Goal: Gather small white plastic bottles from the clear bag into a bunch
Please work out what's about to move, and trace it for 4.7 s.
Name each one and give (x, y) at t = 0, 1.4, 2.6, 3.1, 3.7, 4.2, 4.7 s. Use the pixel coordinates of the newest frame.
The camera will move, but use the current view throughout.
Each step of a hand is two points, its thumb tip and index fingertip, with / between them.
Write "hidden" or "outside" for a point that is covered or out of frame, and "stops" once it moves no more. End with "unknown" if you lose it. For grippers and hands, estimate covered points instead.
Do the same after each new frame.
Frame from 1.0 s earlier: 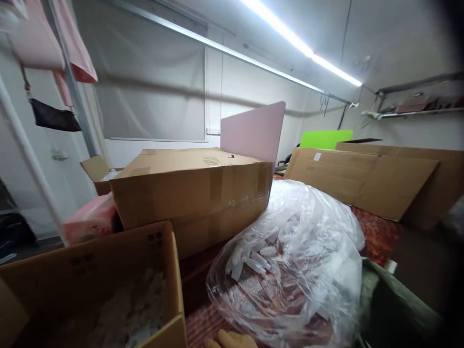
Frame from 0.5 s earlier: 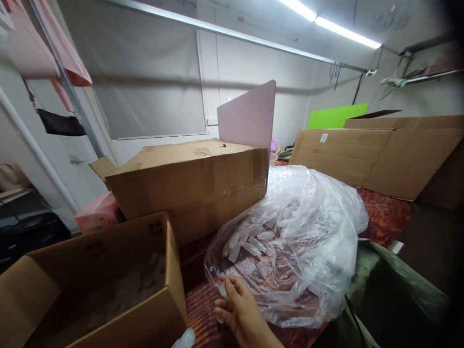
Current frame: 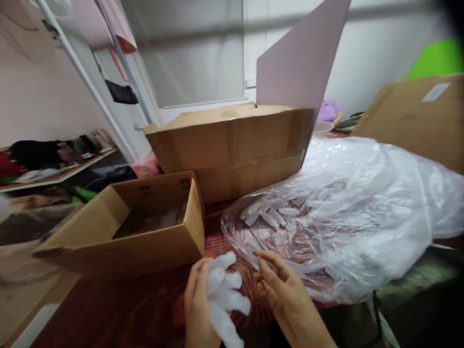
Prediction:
bunch of small white plastic bottles: (225, 295) (232, 336) (236, 340) (240, 324) (248, 328) (236, 314) (240, 326)
small translucent bottle cap: hidden hidden hidden hidden hidden (272, 309) (264, 332)
left hand: (204, 261)/(210, 261) (227, 278)/(229, 286) (233, 286)/(236, 298) (236, 276)/(240, 288) (240, 276)/(243, 288) (218, 273)/(221, 279) (219, 281)/(224, 286)
right hand: (261, 264)/(255, 256) (249, 309)/(238, 308) (250, 321)/(265, 315) (257, 303)/(263, 305) (256, 300)/(267, 308) (272, 323)/(263, 307) (262, 327)/(264, 335)

